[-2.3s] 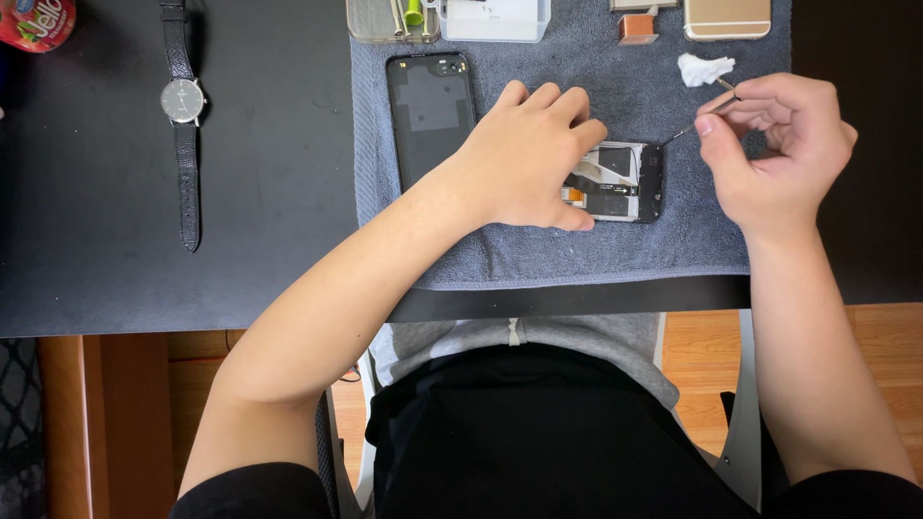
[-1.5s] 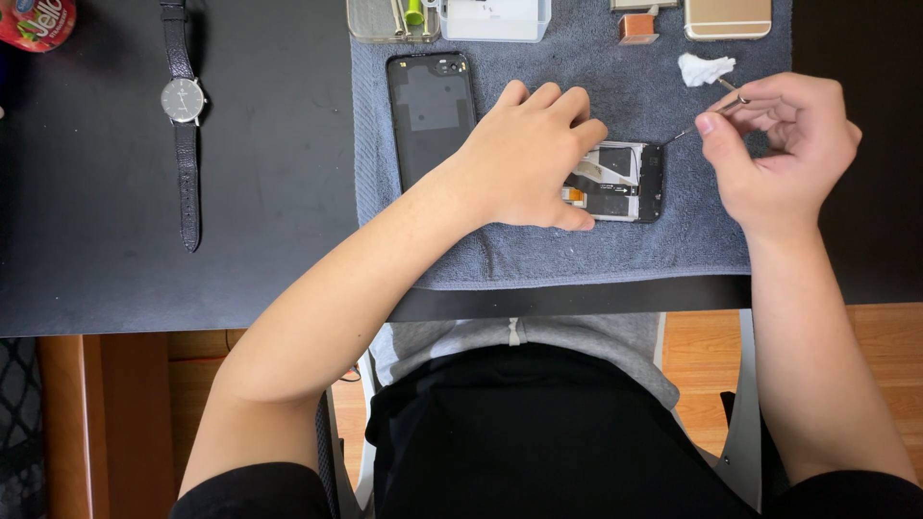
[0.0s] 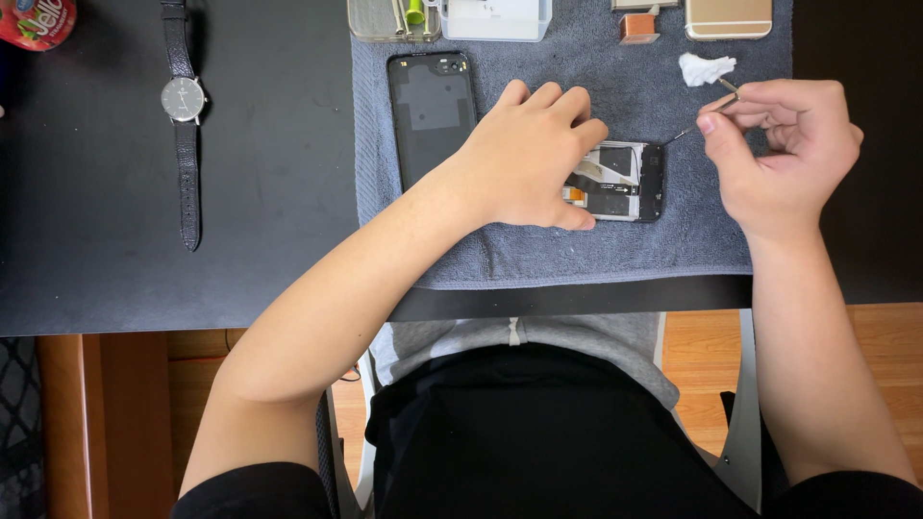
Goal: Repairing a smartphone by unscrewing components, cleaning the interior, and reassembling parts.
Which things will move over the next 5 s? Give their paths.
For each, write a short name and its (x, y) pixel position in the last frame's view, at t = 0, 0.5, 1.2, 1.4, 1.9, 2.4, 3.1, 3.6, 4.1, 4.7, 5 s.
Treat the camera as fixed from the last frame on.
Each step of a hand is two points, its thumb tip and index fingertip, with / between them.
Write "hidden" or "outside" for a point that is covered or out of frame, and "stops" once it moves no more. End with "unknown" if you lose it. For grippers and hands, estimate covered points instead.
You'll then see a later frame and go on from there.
small silver precision screwdriver: (699, 121) (701, 120) (593, 4) outside outside outside outside (707, 63) (700, 80) (694, 81) (690, 81)
left hand: (589, 226)/(583, 146) (589, 227)/(584, 145) (591, 228)/(586, 147) (592, 228)/(589, 142) (594, 226)/(590, 144) (594, 228)/(588, 148) (596, 228)/(593, 146) (617, 135)/(589, 116) (622, 117)/(612, 124) (626, 138)/(611, 109) (617, 117)/(605, 120)
right hand: (709, 104)/(749, 95) (712, 102)/(753, 92) outside outside outside outside outside (759, 27)/(799, 40) (748, 50)/(779, 59) (745, 53)/(775, 62) (738, 55)/(771, 64)

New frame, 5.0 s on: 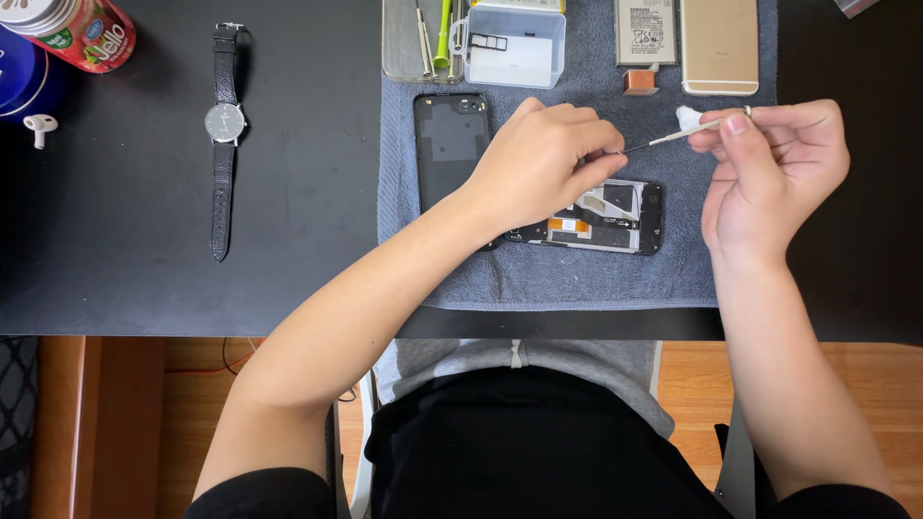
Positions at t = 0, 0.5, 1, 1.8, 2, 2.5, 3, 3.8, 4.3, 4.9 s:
small silver precision screwdriver: (687, 131) (696, 129) (692, 130) (679, 137) (688, 132) (693, 136) (689, 142) (690, 153) (728, 168) (702, 224)
left hand: (621, 159)/(610, 161) (606, 129)/(602, 136) (516, 51)/(509, 72) (621, 161)/(615, 150) (621, 154)/(604, 148) (612, 154)/(615, 158) (619, 164)/(627, 144) (614, 186)/(634, 155) (615, 242)/(649, 151) (588, 261)/(627, 173)
right hand: (729, 112)/(758, 121) (740, 107)/(765, 118) (733, 109)/(761, 118) (718, 123)/(746, 134) (738, 113)/(765, 126) (741, 118)/(770, 126) (732, 124)/(763, 134) (718, 133)/(751, 143) (755, 140)/(795, 149) (721, 212)/(749, 217)

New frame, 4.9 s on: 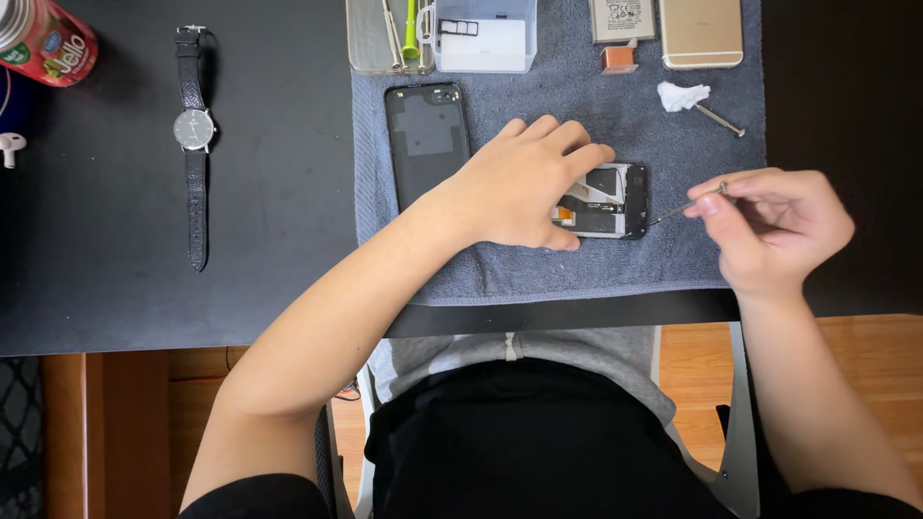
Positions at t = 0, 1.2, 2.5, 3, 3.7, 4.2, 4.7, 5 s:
small silver precision screwdriver: (688, 205) (669, 219) stops
right hand: (707, 191)/(735, 194) (679, 208)/(699, 215) (672, 212)/(698, 215) (666, 209)/(697, 214) (672, 210)/(699, 212) (664, 210)/(703, 216) stops

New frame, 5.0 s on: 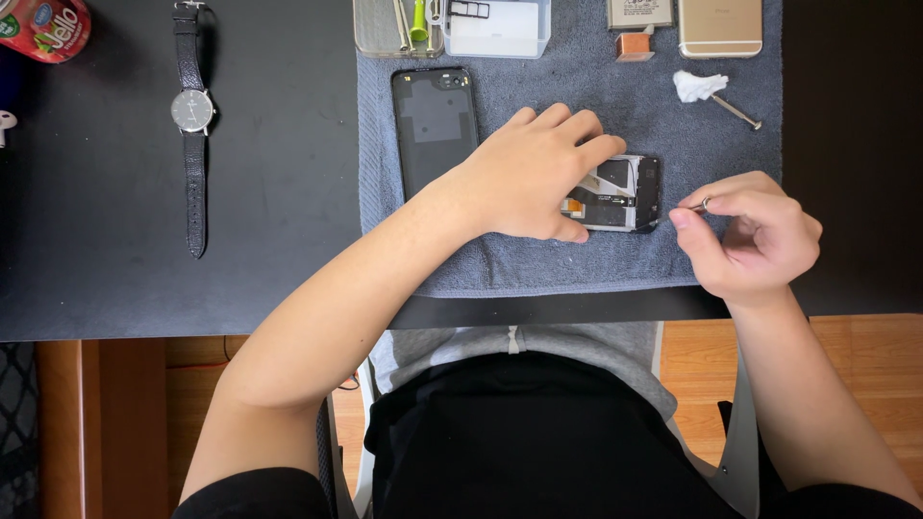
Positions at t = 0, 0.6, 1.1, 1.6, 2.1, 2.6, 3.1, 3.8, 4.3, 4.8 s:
small silver precision screwdriver: (682, 212) (682, 211) (682, 211) (681, 208) (687, 200) (723, 167) (621, 43) (552, 35) (632, 34) (738, 161)
left hand: (581, 241)/(620, 149) (582, 241)/(619, 148) (582, 241)/(620, 148) (581, 242)/(619, 149) (579, 241)/(616, 147) (558, 220)/(541, 150) (553, 237)/(543, 151) (552, 237)/(550, 146) (561, 227)/(549, 146) (578, 236)/(580, 142)
right hand: (678, 203)/(717, 210) (685, 201)/(714, 207) (673, 203)/(715, 207) (681, 201)/(710, 205) (683, 195)/(719, 196) (729, 148)/(778, 152) (621, 22)/(651, 25) (561, 12)/(587, 8) (643, 10)/(680, 10) (767, 133)/(813, 143)

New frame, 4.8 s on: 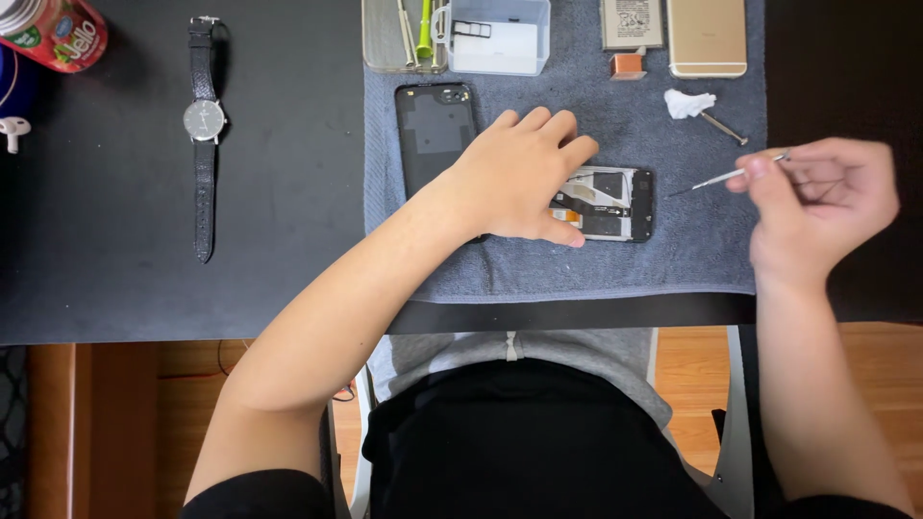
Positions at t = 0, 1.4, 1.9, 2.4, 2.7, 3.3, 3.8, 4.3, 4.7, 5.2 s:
small silver precision screwdriver: (730, 174) (700, 207) (701, 210) (701, 209) (701, 210) (696, 218) (688, 213) stops
right hand: (756, 148)/(799, 158) (716, 188)/(753, 192) (716, 192)/(752, 198) (719, 192)/(754, 197) (720, 190)/(755, 198) (712, 204)/(739, 211) (693, 208)/(714, 208) stops

